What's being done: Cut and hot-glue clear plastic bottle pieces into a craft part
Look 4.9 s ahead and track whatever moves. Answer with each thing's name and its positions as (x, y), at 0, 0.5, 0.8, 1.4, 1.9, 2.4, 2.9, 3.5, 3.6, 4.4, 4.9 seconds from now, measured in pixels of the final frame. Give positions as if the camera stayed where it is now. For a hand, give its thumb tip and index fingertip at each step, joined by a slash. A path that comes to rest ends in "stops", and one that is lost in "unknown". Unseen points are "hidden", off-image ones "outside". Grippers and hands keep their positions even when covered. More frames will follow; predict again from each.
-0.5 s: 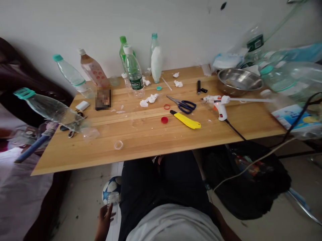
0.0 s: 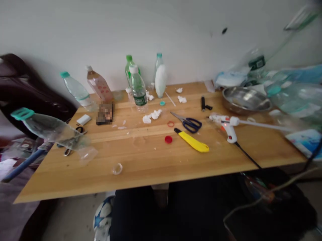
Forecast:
clear ribbed plastic bottle body: (126, 205) (160, 169) (158, 141) (154, 140) (155, 138) (156, 141) (153, 141) (156, 146) stops
blue-handled scissors: (186, 122) (186, 122) (186, 122) (182, 120) (172, 125) (170, 122) (188, 159) (182, 182) (177, 181) (176, 178) (174, 177)

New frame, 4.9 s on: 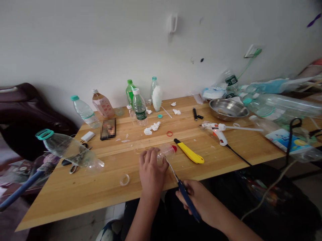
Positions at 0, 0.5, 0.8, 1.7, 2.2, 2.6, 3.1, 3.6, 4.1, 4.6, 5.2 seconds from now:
clear ribbed plastic bottle body: (162, 155) (162, 157) (163, 157) (162, 159) (163, 159) (165, 160) (168, 163) (171, 161) (167, 158) (167, 157) (165, 156)
blue-handled scissors: (180, 184) (181, 179) (179, 176) (181, 181) (182, 183) (185, 187) (187, 194) (190, 201) (192, 198) (190, 196) (189, 189)
left hand: (161, 158)/(161, 150) (162, 162)/(162, 154) (164, 164)/(165, 158) (166, 160)/(163, 153) (166, 162)/(163, 154) (167, 165)/(164, 156) (169, 168)/(166, 158) (171, 171)/(172, 162) (168, 165)/(166, 152) (167, 163)/(165, 151) (166, 160)/(165, 150)
right hand: (176, 196)/(183, 197) (173, 187)/(184, 195) (171, 184)/(182, 193) (172, 187)/(183, 195) (173, 190)/(181, 195) (174, 193)/(183, 200) (180, 200)/(186, 209) (190, 210)/(186, 224) (189, 205)/(190, 220) (184, 200)/(191, 215) (185, 194)/(191, 210)

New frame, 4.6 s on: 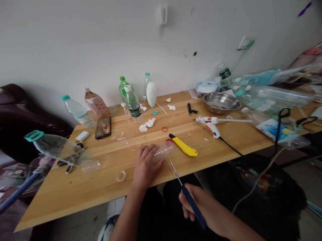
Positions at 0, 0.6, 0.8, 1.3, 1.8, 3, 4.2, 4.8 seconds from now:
clear ribbed plastic bottle body: (161, 152) (159, 152) (159, 152) (160, 154) (162, 155) (160, 158) (161, 160) (162, 161)
blue-handled scissors: (183, 187) (182, 181) (182, 179) (181, 174) (179, 170) (180, 176) (179, 179) (180, 181)
left hand: (162, 158)/(159, 147) (161, 155)/(159, 146) (161, 155)/(158, 145) (165, 159)/(162, 149) (165, 162)/(163, 151) (165, 158)/(163, 149) (166, 162)/(166, 152) (166, 162)/(166, 152)
right hand: (176, 192)/(184, 204) (177, 186)/(184, 200) (178, 183)/(184, 199) (178, 173)/(183, 190) (173, 169)/(179, 186) (173, 181)/(183, 190) (172, 183)/(181, 193) (171, 183)/(181, 196)

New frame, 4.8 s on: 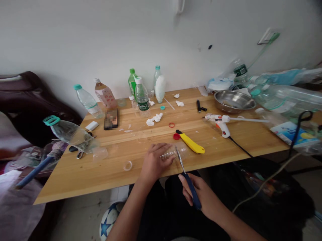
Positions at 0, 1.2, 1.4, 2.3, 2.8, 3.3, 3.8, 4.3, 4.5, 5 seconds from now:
clear ribbed plastic bottle body: (168, 154) (175, 159) (176, 158) (177, 158) (178, 159) (178, 162) (177, 165) (178, 166) (178, 166) (175, 165)
blue-handled scissors: (185, 175) (193, 180) (193, 181) (194, 181) (198, 183) (203, 190) (199, 188) (201, 191) (202, 191) (199, 193)
left hand: (173, 155)/(173, 146) (178, 162)/(178, 150) (178, 164)/(178, 151) (179, 167)/(179, 153) (178, 168)/(181, 157) (180, 173)/(185, 166) (181, 179)/(183, 167) (182, 171)/(178, 158) (183, 171)/(178, 156) (178, 171)/(174, 157)
right hand: (177, 176)/(185, 189) (185, 181)/(196, 195) (185, 183)/(197, 195) (185, 183)/(196, 194) (188, 185)/(199, 197) (198, 202)/(204, 207) (189, 189)/(200, 204) (191, 192)/(202, 206) stops

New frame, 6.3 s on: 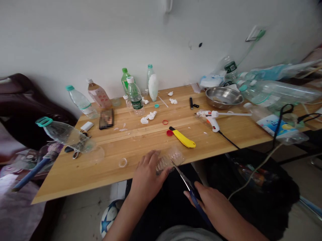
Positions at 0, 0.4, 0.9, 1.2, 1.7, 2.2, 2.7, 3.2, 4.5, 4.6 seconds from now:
clear ribbed plastic bottle body: (165, 162) (169, 163) (168, 160) (165, 158) (168, 157) (159, 152) (165, 155) (164, 155) (158, 151) (159, 151)
blue-handled scissors: (191, 190) (192, 190) (189, 188) (186, 184) (183, 168) (191, 179) (191, 179) (190, 180) (177, 174) (176, 172)
short clear plastic bottle end piece: hidden hidden hidden hidden (169, 141) (161, 138) (171, 144) (170, 143) (174, 137) (175, 137)
left hand: (167, 167)/(161, 153) (171, 170)/(165, 156) (171, 168)/(165, 154) (169, 166)/(163, 152) (171, 166)/(167, 152) (163, 157)/(157, 143) (166, 160)/(164, 148) (161, 159)/(164, 148) (156, 158)/(159, 145) (156, 158)/(158, 146)
right hand: (188, 192)/(193, 199) (188, 196)/(191, 197) (182, 191)/(187, 195) (179, 185)/(185, 193) (178, 169)/(181, 173) (189, 194)/(192, 188) (187, 190)/(191, 187) (184, 188)/(192, 193) (170, 177)/(182, 189) (168, 175)/(181, 188)

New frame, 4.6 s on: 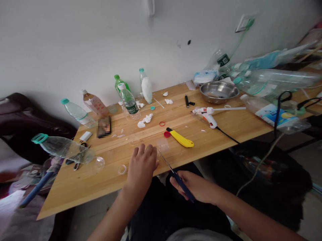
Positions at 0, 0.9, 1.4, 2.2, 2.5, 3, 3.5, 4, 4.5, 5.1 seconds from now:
clear ribbed plastic bottle body: (156, 155) (147, 154) (145, 155) (140, 152) (143, 151) (144, 156) (141, 166) (152, 172) (157, 179) (157, 182)
blue-handled scissors: (175, 175) (168, 155) (205, 136) (174, 111) (181, 134) (175, 159) (172, 160) (169, 150) (174, 153) (178, 163)
short clear plastic bottle end piece: (163, 144) (165, 151) stops
left hand: (154, 162)/(155, 149) (150, 155)/(143, 145) (149, 154)/(142, 144) (144, 152)/(135, 142) (149, 154)/(135, 143) (152, 157)/(140, 146) (139, 156)/(141, 150) (147, 160)/(152, 155) (154, 168)/(154, 159) (153, 177)/(150, 166)
right hand: (166, 179)/(181, 190) (160, 158)/(170, 166) (188, 141)/(191, 140) (175, 115)/(176, 113) (182, 139)/(183, 136) (174, 172)/(179, 167) (158, 167)/(165, 165) (154, 160)/(162, 153) (158, 172)/(160, 155) (158, 181)/(162, 159)

